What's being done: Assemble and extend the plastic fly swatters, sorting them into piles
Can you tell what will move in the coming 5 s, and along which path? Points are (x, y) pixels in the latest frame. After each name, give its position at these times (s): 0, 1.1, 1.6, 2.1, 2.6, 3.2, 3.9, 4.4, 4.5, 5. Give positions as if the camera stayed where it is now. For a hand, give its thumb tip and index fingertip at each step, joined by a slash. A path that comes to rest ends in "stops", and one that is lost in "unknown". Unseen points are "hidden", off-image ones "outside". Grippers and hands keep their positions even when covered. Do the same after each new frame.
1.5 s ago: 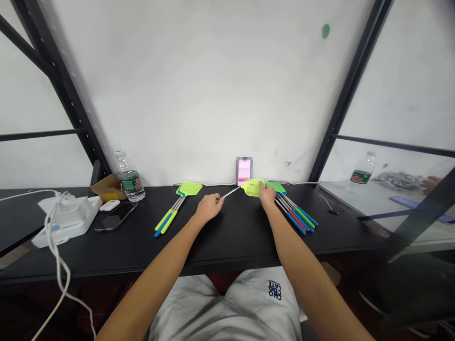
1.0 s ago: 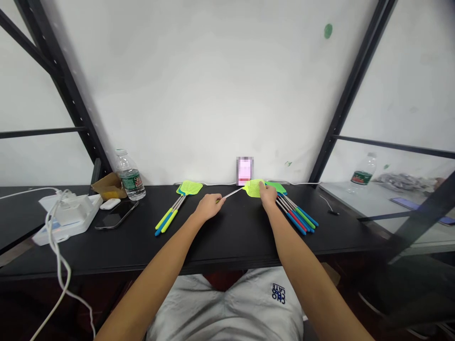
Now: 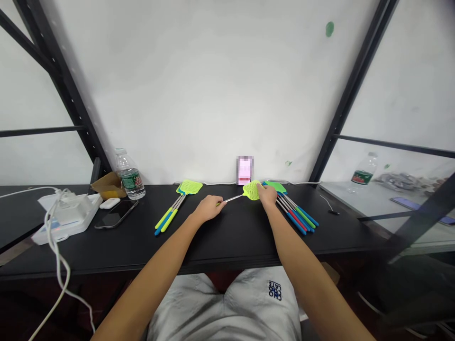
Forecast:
lime green fly swatter: (251, 190) (249, 188) (249, 190) (251, 174) (256, 181) (256, 180) (256, 180) (262, 180) (265, 179) (272, 179)
right hand: (259, 184)/(258, 191) (257, 184)/(256, 187) (257, 185)/(255, 190) (245, 180)/(246, 189) (237, 184)/(241, 196) (237, 184)/(242, 196) (242, 186)/(239, 194) (247, 185)/(243, 190) (249, 185)/(245, 189) (256, 182)/(253, 187)

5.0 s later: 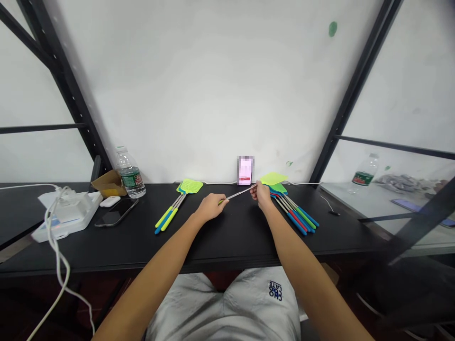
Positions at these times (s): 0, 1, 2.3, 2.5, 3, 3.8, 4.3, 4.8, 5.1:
lime green fly swatter: (272, 179) (271, 181) (254, 175) (254, 174) (266, 167) (262, 184) (262, 186) (267, 185) (268, 186)

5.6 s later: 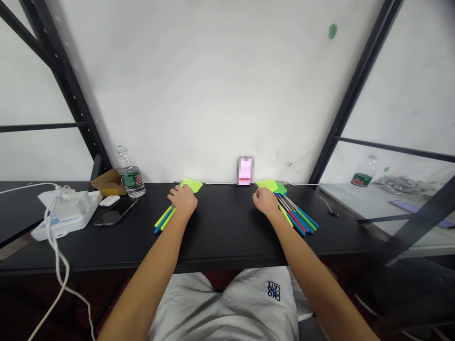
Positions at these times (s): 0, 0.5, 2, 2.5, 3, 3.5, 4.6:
lime green swatter head: (193, 185) (203, 189) (237, 199) stops
lime green swatter handle grip: (168, 220) (167, 222) (184, 221) stops
left hand: (190, 194)/(186, 189) (192, 199)/(190, 198) (228, 205)/(224, 206) (226, 206)/(227, 208) (226, 206)/(225, 209) stops
right hand: (257, 194)/(257, 197) (253, 197)/(254, 201) (245, 187)/(245, 194) stops

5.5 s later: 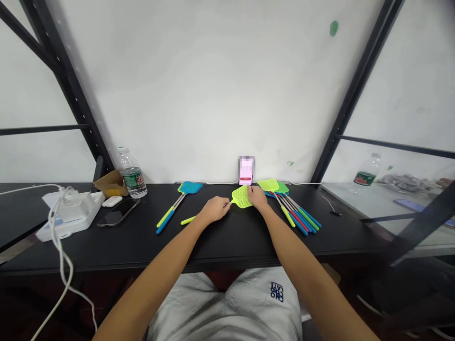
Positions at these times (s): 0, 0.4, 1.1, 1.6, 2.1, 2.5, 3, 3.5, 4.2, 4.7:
metal swatter rod: (230, 203) (230, 204) (230, 202) (230, 201) (230, 201) (230, 200) (226, 201) (225, 202) (224, 200) (223, 194)
left hand: (231, 204)/(226, 211) (231, 205)/(227, 211) (232, 203)/(227, 210) (233, 201)/(223, 208) (234, 202)/(224, 207) (234, 201)/(224, 207) (228, 202)/(220, 210) (226, 203)/(221, 209) (222, 202)/(222, 206) (224, 196)/(223, 199)
right hand: (248, 185)/(248, 193) (249, 188)/(251, 194) (250, 183)/(249, 191) (252, 179)/(250, 186) (260, 179)/(255, 185) (257, 179)/(254, 187) (253, 186)/(254, 194) (247, 190)/(255, 198) (249, 184)/(252, 193) (246, 191)/(249, 196)

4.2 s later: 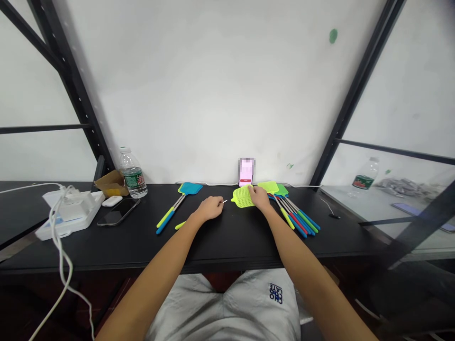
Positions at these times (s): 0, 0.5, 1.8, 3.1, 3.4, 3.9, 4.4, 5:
lime green swatter head: (242, 197) (242, 201) (252, 204) stops
metal swatter rod: (224, 202) (224, 195) (205, 180) (185, 189) (195, 190) (209, 199) stops
lime green swatter handle grip: (181, 225) (181, 224) (213, 205) (222, 200) (223, 200) (223, 201) (224, 198) (221, 197)
left hand: (223, 204)/(222, 208) (224, 197)/(224, 200) (212, 182)/(214, 192) (190, 186)/(192, 189) (200, 187)/(201, 191) (214, 195)/(212, 202) (220, 193)/(218, 202) (224, 191)/(215, 200)
right hand: (249, 186)/(252, 195) (246, 193)/(249, 197) (212, 212)/(217, 212) (226, 202)/(232, 207) (227, 203)/(232, 207) (227, 202)/(232, 208) (227, 199)/(230, 207) (224, 200)/(226, 209)

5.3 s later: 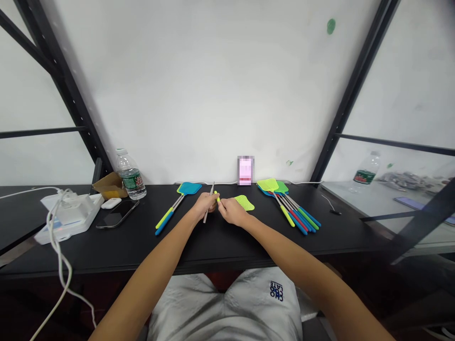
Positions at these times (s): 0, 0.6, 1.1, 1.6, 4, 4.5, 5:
metal swatter rod: (209, 202) (211, 200) (212, 202) (220, 206) (244, 190) (240, 193) (236, 194)
lime green swatter handle grip: (218, 199) (218, 198) (220, 205) (224, 215) (228, 202) (227, 202) (224, 203)
left hand: (222, 192)/(212, 201) (224, 193)/(216, 198) (228, 195)/(219, 200) (231, 207)/(224, 208) (231, 206)/(230, 208) (232, 203)/(227, 209) (231, 201)/(227, 208)
right hand: (219, 203)/(222, 211) (217, 207)/(221, 213) (224, 195)/(229, 203) (227, 191)/(230, 201) unknown

